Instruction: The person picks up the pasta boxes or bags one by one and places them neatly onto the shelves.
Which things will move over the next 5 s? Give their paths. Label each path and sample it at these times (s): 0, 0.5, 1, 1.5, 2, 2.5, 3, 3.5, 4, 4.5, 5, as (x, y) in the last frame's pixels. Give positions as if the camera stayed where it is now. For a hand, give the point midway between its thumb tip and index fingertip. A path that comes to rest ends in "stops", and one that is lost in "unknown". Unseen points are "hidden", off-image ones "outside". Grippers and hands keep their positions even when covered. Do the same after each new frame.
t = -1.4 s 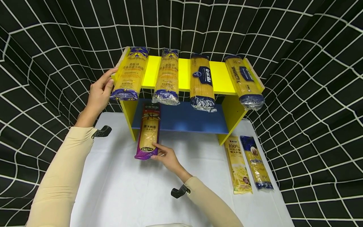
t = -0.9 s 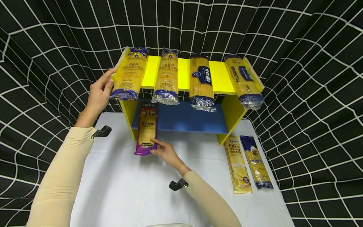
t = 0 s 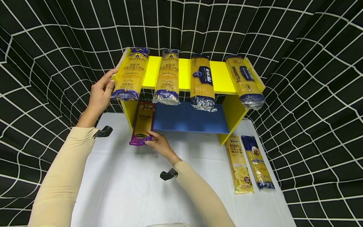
pale yellow "100%" pasta bag: (239, 164) (239, 164) (239, 164) (239, 164) (239, 164) (238, 163) (234, 163) (233, 163) (236, 166) (241, 170) (253, 151)
right hand: (149, 136) (147, 135) (153, 137) (197, 153) (241, 158) (239, 161) (237, 160) (236, 159) (240, 164) (245, 167) (257, 154)

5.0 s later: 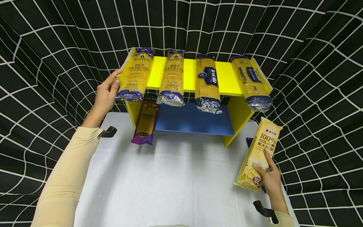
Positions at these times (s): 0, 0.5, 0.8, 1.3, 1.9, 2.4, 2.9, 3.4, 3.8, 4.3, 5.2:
pale yellow "100%" pasta bag: (259, 154) (285, 124) (283, 114) (261, 107) (215, 112) (177, 138) (184, 147) (189, 136) (188, 130) (186, 131) (185, 131)
right hand: (263, 157) (284, 136) (279, 129) (260, 124) (224, 132) (195, 150) (191, 153) (193, 135) (192, 128) (191, 128) (195, 148)

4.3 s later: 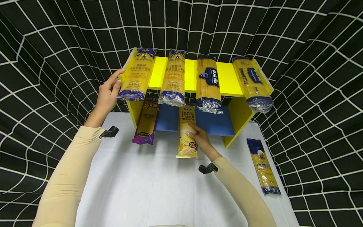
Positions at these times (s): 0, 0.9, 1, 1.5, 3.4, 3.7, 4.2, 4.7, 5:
blue and yellow Ankara spaghetti bag: (263, 166) (263, 166) (263, 166) (263, 166) hidden (262, 166) (259, 165) (257, 161) (267, 146)
right hand: (192, 128) (196, 149) (194, 152) (193, 148) unknown

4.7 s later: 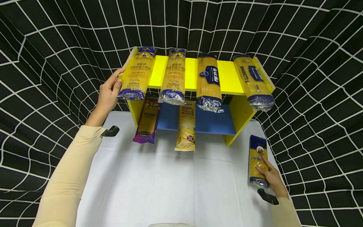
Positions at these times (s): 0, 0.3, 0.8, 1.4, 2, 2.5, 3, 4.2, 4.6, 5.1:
blue and yellow Ankara spaghetti bag: (259, 160) (268, 145) (296, 107) (263, 103) (213, 139) (212, 138) (228, 137) (229, 137) (228, 136) (228, 132)
right hand: (264, 161) (273, 148) (297, 121) (273, 124) (234, 147) (225, 145) (233, 137) (235, 140) (236, 149) (236, 145)

